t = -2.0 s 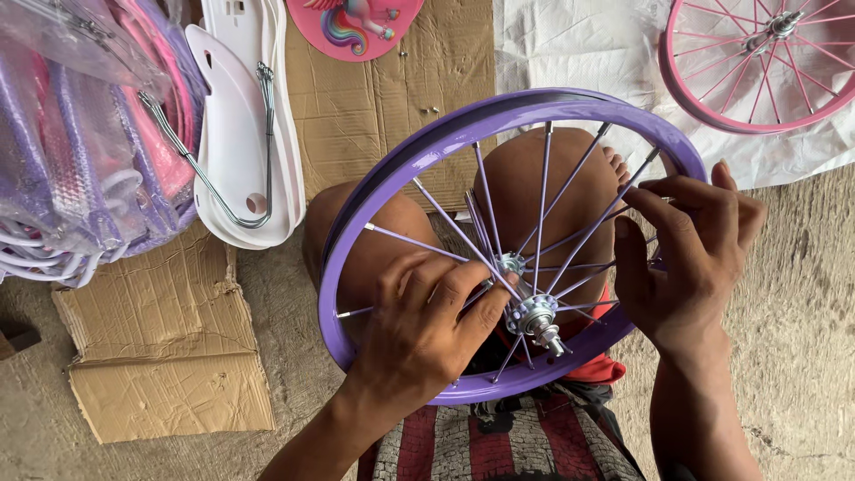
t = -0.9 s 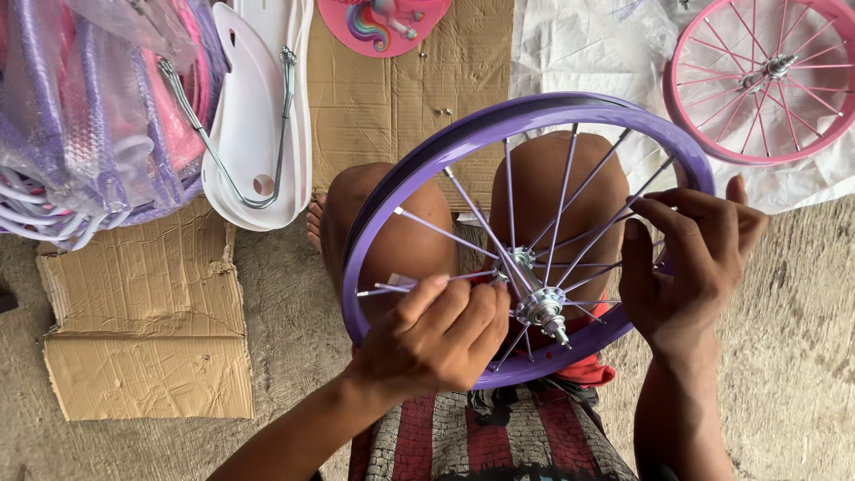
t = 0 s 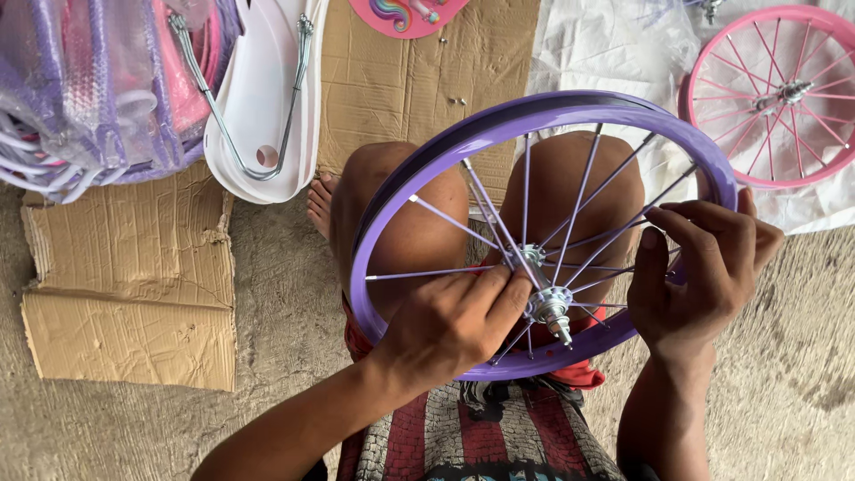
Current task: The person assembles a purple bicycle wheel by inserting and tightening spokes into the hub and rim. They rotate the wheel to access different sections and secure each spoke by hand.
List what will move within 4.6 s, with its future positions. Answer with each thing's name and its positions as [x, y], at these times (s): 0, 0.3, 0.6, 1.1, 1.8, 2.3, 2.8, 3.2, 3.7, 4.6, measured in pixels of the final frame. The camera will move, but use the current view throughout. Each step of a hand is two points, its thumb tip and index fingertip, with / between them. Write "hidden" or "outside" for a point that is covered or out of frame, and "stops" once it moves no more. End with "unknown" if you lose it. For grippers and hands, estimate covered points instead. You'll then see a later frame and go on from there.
purple spoked bicycle wheel: [541, 240] [542, 238] [544, 236] [543, 243] [545, 206] [528, 155] [535, 150] [537, 153] [518, 154] [516, 167]
left hand: [512, 291]/[520, 270] [511, 281]/[511, 266] [511, 264]/[506, 253] [499, 299]/[492, 290] [544, 186]/[548, 170] [503, 84]/[503, 37] [493, 93]/[493, 66] [498, 91]/[499, 52] [491, 102]/[490, 60] [489, 125]/[503, 113]
right hand: [653, 231]/[654, 217] [654, 228]/[656, 213] [653, 229]/[656, 216] [681, 203]/[707, 177] [763, 141]/[743, 127] [663, 314]/[689, 277] [569, 331]/[566, 320] [570, 343]/[577, 318] [523, 346]/[536, 311] outside

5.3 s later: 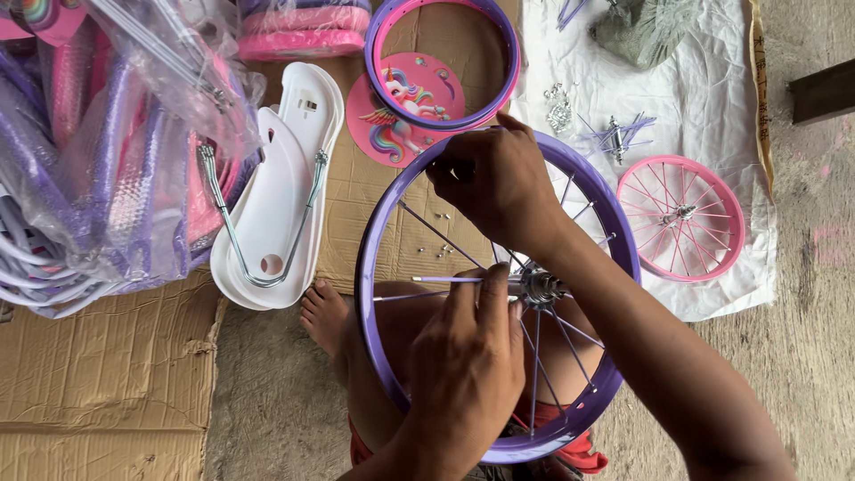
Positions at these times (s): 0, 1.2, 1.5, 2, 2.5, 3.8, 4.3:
purple spoked bicycle wheel: [500, 294] [530, 295] [545, 309] [524, 300] [530, 291] [561, 302] [531, 333]
left hand: [521, 311]/[502, 267] [508, 313]/[494, 302] [511, 309]/[496, 301] [490, 315]/[481, 310] [506, 318]/[492, 313] [524, 318]/[523, 308] [513, 360]/[499, 357]
right hand: [439, 176]/[444, 175] [680, 267]/[683, 254] [697, 270]/[694, 254] [710, 344]/[713, 324] [650, 422]/[641, 406] [700, 388]/[689, 371] [596, 256]/[591, 245]

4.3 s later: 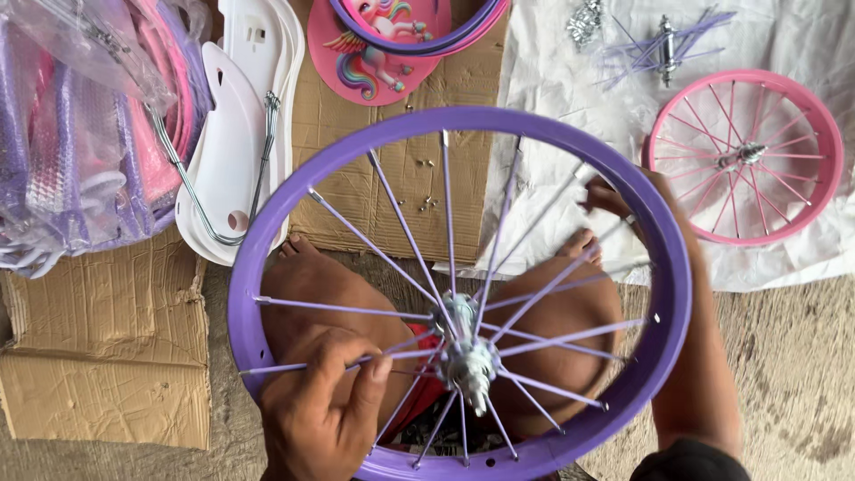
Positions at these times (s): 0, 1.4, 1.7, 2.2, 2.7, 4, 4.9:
purple spoked bicycle wheel: [462, 301] [491, 369] [515, 368] [514, 365] [494, 370] [456, 372] [461, 375]
small silver spoke nipple: hidden [345, 182] [377, 193] hidden hidden [335, 247] hidden
left hand: [385, 348]/[368, 343] [474, 343]/[465, 335] [497, 335]/[484, 313] [500, 341]/[488, 308] [464, 349]/[452, 310] [342, 267]/[335, 225] [334, 265]/[333, 238]
right hand: [585, 201]/[584, 185] [346, 174]/[334, 169] [389, 182]/[379, 181] [412, 194]/[398, 196] [391, 206]/[380, 206] [486, 296]/[432, 242] [454, 360]/[363, 275]

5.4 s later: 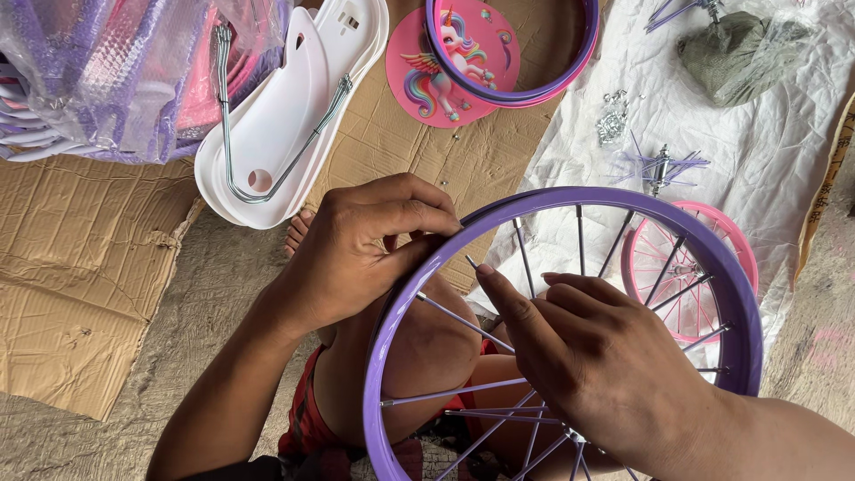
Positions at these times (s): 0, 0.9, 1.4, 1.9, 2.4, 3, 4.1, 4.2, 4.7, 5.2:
purple spoked bicycle wheel: [562, 371] [558, 373] [556, 374] [554, 372] [552, 370] [548, 370] [542, 371] stops
left hand: [450, 251]/[460, 231] [453, 248]/[447, 228] [449, 249]/[462, 220] [436, 259]/[444, 231] [425, 251]/[443, 234] [426, 249]/[432, 231] [427, 254]/[428, 221] [427, 255]/[427, 223] [429, 258]/[432, 229] [427, 248]/[436, 214]
right hand: [527, 354]/[487, 263] [513, 342]/[485, 258] [510, 346]/[484, 262] [516, 354]/[482, 264] [513, 350]/[480, 263] [507, 350]/[473, 264] [494, 339]/[463, 267] stops

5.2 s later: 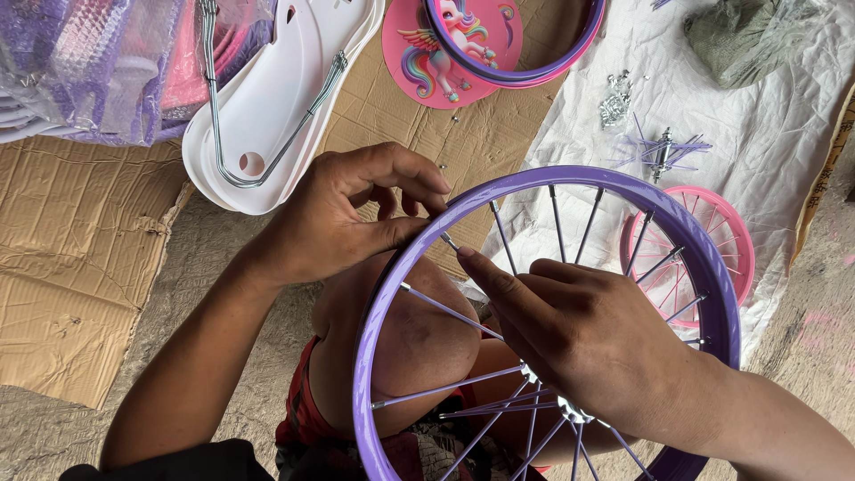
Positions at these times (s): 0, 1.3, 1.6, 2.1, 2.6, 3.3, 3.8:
purple spoked bicycle wheel: [546, 354] [550, 347] [553, 328] [566, 341] [566, 344] [557, 351] [541, 330]
left hand: [429, 231]/[437, 194] [437, 247]/[434, 233] [435, 230]/[422, 222] [429, 230]/[423, 222] [409, 230]/[412, 214] [408, 228]/[418, 214] [359, 237]/[371, 227]
right hand: [497, 324]/[467, 247] [506, 321]/[470, 241] [512, 347]/[511, 305] [528, 351]/[498, 274] [495, 298]/[499, 266] [482, 294]/[497, 265] [700, 280]/[729, 262]

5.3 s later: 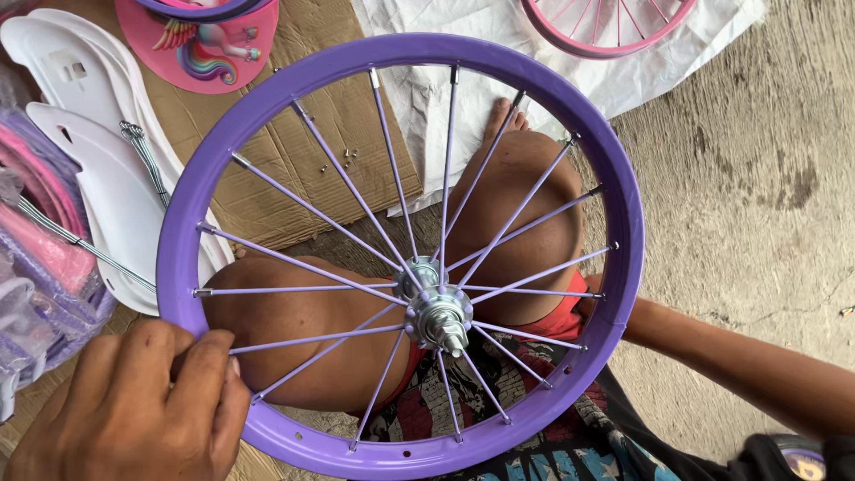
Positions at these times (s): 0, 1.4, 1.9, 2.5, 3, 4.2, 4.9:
purple spoked bicycle wheel: [403, 261] [382, 252] [397, 230] [398, 226] [395, 225] [405, 232] [389, 240]
left hand: [219, 366]/[215, 330] [211, 394]/[204, 381] [206, 377]/[198, 381] [197, 368]/[188, 366] [199, 372]/[191, 376] [196, 392]/[180, 380] [202, 360]/[196, 344]
right hand: [553, 305]/[551, 289] [477, 162]/[484, 64] [496, 130]/[492, 69] [495, 132]/[495, 76] [511, 129]/[528, 106] [557, 107]/[561, 110] [533, 129]/[546, 102]

